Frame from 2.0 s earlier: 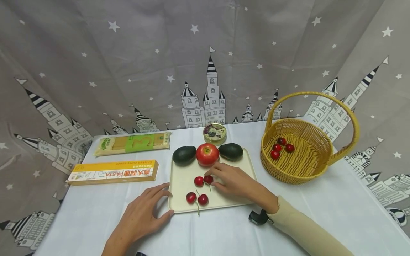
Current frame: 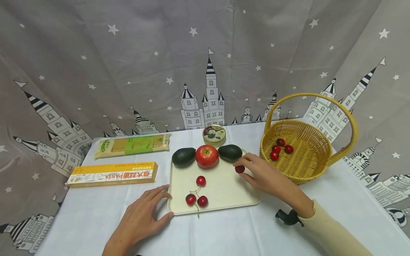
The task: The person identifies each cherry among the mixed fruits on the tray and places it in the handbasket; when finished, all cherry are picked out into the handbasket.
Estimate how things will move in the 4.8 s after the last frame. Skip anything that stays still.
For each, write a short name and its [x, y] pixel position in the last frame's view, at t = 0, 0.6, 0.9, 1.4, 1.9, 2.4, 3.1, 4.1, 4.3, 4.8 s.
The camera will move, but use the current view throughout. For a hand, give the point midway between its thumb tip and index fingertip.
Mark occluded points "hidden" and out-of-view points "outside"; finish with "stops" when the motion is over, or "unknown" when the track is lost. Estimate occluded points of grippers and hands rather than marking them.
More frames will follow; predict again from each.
dark red cherry: [240, 169] [259, 160] [267, 157] [275, 156] [281, 155] [283, 152] stops
right hand: [230, 172] [249, 161] [256, 159] [264, 158] [271, 156] [273, 153] [274, 153] [268, 149] [262, 149] [240, 149]

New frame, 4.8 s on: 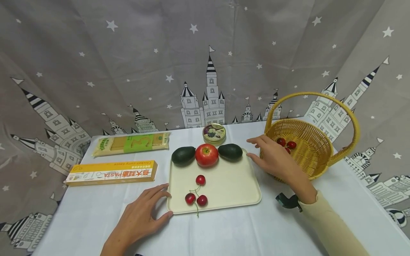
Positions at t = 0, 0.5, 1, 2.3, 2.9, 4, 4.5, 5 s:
bright red cherry with stem: [201, 180] [201, 180] [201, 180] [206, 177] [225, 170] [265, 159] [280, 156] [283, 156]
right hand: [240, 149] [216, 160] [197, 176] [198, 180] [215, 174] [255, 162] [271, 158] [273, 158]

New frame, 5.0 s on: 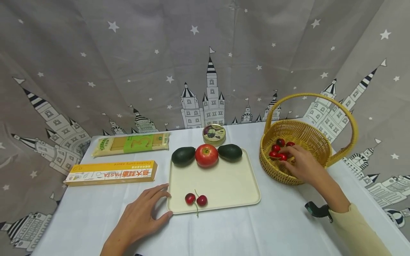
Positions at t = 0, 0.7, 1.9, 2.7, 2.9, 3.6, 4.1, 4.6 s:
right hand: [272, 159] [272, 157] [267, 153] [237, 149] [228, 153] [204, 178] [196, 194] [193, 203]

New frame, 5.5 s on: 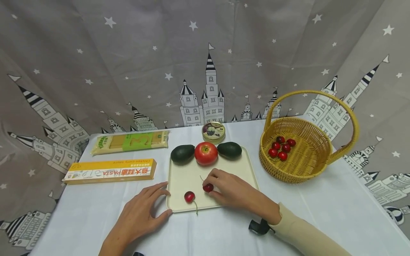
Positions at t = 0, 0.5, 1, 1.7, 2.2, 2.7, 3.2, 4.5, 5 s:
dark red cherry with stem: [208, 187] [218, 179] [234, 172] [255, 163] [267, 156] [274, 154] [274, 154] [271, 155] [271, 155]
right hand: [200, 190] [209, 183] [225, 176] [246, 166] [256, 159] [265, 156] [267, 156] [262, 157] [263, 154]

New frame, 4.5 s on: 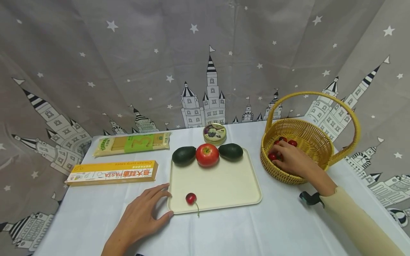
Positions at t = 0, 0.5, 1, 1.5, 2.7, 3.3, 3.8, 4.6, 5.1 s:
red cherry with dark patch: [191, 198] [191, 198] [191, 198] [191, 198] [191, 198] [191, 198] [191, 199] [193, 196] [208, 189]
right hand: [263, 158] [264, 156] [261, 149] [243, 155] [200, 182] [185, 194] [182, 200] [184, 198] [199, 191]

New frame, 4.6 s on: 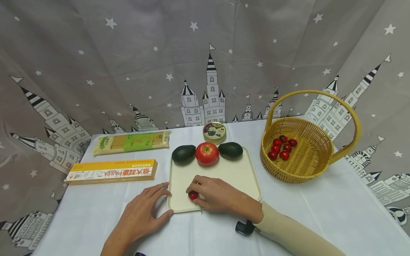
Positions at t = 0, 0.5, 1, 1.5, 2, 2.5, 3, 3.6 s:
red cherry with dark patch: [193, 195] [208, 188] [224, 182] [239, 174] [254, 167] [268, 160] [276, 155] [279, 154]
right hand: [184, 197] [199, 190] [214, 184] [228, 177] [244, 169] [258, 162] [267, 157] [271, 155]

